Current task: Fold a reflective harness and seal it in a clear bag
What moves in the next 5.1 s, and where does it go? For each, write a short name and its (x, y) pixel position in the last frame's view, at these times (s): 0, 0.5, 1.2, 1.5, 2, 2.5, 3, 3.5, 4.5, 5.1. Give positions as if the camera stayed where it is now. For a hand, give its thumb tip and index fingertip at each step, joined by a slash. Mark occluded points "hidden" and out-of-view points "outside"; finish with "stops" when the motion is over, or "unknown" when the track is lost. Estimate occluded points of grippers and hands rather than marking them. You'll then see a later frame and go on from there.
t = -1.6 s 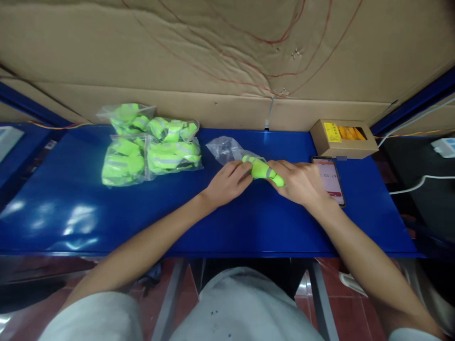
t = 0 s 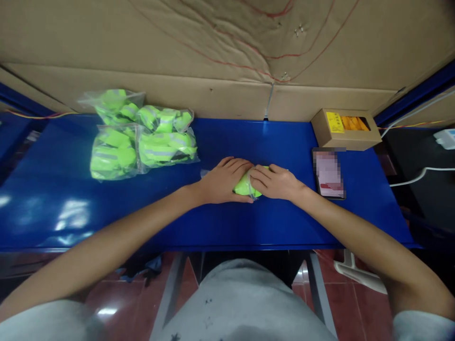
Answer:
neon green reflective harness: (249, 183) (248, 186) (253, 190) (261, 187) (252, 194) (242, 193) (249, 188) (244, 186) (243, 187) (247, 155)
clear zip bag: (231, 182) (230, 183) (230, 186) (230, 185) (232, 186) (223, 187) (234, 182) (232, 179) (231, 176) (244, 153)
left hand: (253, 202)/(254, 168) (259, 203)/(254, 170) (263, 197)/(260, 176) (263, 198)/(262, 175) (261, 211)/(262, 175) (241, 207)/(246, 176) (260, 209)/(261, 170) (258, 196)/(255, 174) (253, 184)/(254, 189) (260, 186)/(269, 181)
right hand: (255, 180)/(252, 179) (252, 178)/(247, 178) (255, 198)/(244, 184) (271, 204)/(264, 183) (267, 197)/(251, 194) (258, 196)/(243, 191) (260, 189)/(250, 190) (259, 192)/(252, 194) (254, 208)/(252, 209) (258, 194)/(252, 193)

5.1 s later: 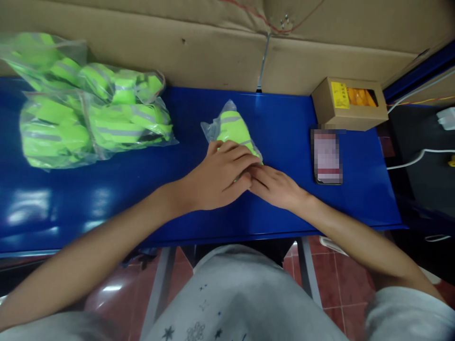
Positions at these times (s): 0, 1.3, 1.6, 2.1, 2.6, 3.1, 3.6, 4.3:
neon green reflective harness: (235, 135) (229, 138) (229, 139) (234, 137) (236, 135) (250, 124) (244, 126) (244, 138)
clear zip bag: (231, 133) (225, 133) (226, 135) (231, 135) (234, 133) (250, 121) (243, 123) (243, 136)
left hand: (251, 173)/(262, 166) (238, 181)/(247, 166) (226, 173)/(220, 171) (234, 166)/(231, 170) (244, 159)/(244, 165) (242, 166)/(241, 167) (246, 147)/(248, 154) (234, 172)/(224, 183)
right hand: (250, 182)/(242, 181) (255, 171)/(243, 170) (251, 166)/(241, 161) (252, 152)/(247, 152) (249, 161)/(244, 150) (252, 145)/(246, 148) (247, 146)/(247, 150) (252, 159)/(245, 161)

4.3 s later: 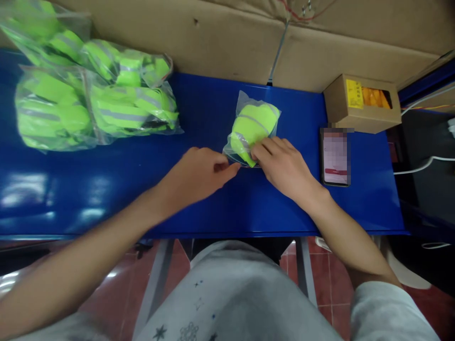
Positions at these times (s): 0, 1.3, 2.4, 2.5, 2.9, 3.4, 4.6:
neon green reflective harness: (253, 131) (225, 115) (232, 115) (232, 113) (231, 115) (236, 116) (247, 120)
clear zip bag: (252, 129) (223, 117) (230, 114) (229, 113) (230, 112) (233, 114) (246, 121)
left hand: (240, 166)/(229, 176) (258, 141)/(256, 139) (258, 151)/(253, 154) (258, 150)/(252, 154) (255, 150)/(248, 155) (253, 162)/(245, 158) (241, 161)/(248, 154)
right hand: (260, 154)/(252, 155) (261, 139)/(269, 145) (258, 146)/(269, 154) (257, 144)/(267, 152) (255, 147)/(262, 153) (260, 151)/(264, 159) (255, 158)/(265, 164)

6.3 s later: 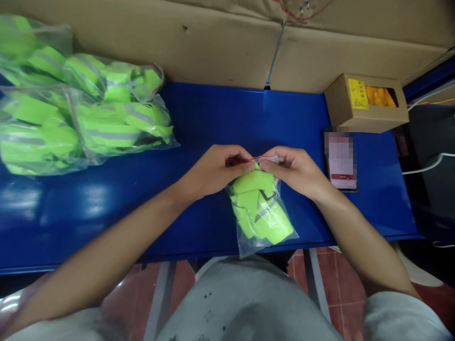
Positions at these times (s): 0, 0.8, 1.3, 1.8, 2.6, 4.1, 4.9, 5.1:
neon green reflective harness: (259, 206) (255, 225) (256, 230) (256, 228) (254, 226) (261, 222) (260, 217) (260, 215)
clear zip bag: (260, 207) (254, 224) (255, 229) (255, 227) (254, 225) (261, 222) (260, 215) (260, 214)
left hand: (257, 166)/(255, 168) (257, 187)/(253, 192) (257, 193)/(252, 192) (259, 190)/(256, 193) (258, 188)/(256, 191) (253, 185)/(251, 189) (242, 187)/(242, 189) (245, 185)/(247, 183)
right hand: (257, 166)/(258, 165) (256, 186)/(257, 187) (254, 193)/(258, 191) (258, 187)/(259, 188) (262, 187)/(263, 187) (258, 180)/(261, 184) (263, 177)/(266, 179) (263, 176)/(265, 177)

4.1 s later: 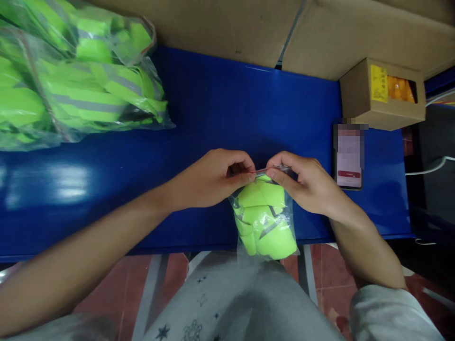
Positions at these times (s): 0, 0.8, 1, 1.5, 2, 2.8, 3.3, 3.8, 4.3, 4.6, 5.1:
neon green reflective harness: (264, 218) (264, 213) (264, 210) (262, 212) (264, 212) (270, 206) (269, 218) (268, 224) (265, 225) (264, 227) (265, 219)
clear zip bag: (264, 218) (264, 211) (264, 209) (262, 211) (264, 212) (270, 205) (269, 217) (268, 223) (265, 224) (264, 226) (265, 217)
left hand: (258, 177)/(254, 181) (245, 179)/(245, 181) (250, 177)/(251, 174) (247, 175)/(249, 180) (254, 175)/(257, 176) (248, 175)/(250, 183) (259, 186)/(258, 187) (260, 189)/(260, 190) (261, 186)/(262, 189) (256, 183)/(258, 189) (256, 178)/(255, 182)
right hand: (264, 172)/(265, 176) (270, 169)/(272, 172) (270, 168)/(272, 169) (271, 174)/(270, 174) (269, 176)/(270, 177) (285, 180)/(285, 175) (278, 184)/(278, 189) (276, 187)/(275, 191) (271, 185)/(270, 188) (267, 188)/(268, 191) (272, 179)/(275, 184)

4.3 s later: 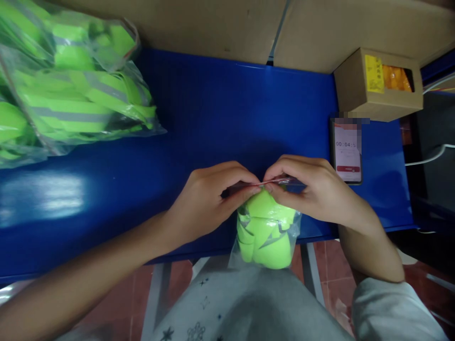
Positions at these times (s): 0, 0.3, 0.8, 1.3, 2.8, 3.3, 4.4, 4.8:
neon green reflective harness: (266, 228) (264, 231) (265, 223) (268, 217) (248, 216) (247, 214) (258, 193) (314, 128)
clear zip bag: (266, 227) (264, 229) (265, 221) (267, 215) (250, 214) (248, 211) (258, 191) (320, 123)
left hand: (259, 188)/(261, 191) (254, 185)/(257, 191) (254, 180)/(253, 185) (254, 178)/(252, 176) (251, 180)/(248, 178) (250, 172)/(247, 173) (242, 151)/(246, 154) (293, 141)/(302, 102)
right hand: (270, 187)/(269, 190) (265, 190)/(267, 193) (271, 181)/(273, 186) (277, 177)/(279, 181) (274, 181)/(276, 185) (269, 171)/(276, 175) (296, 144)/(299, 150) (395, 116)/(393, 105)

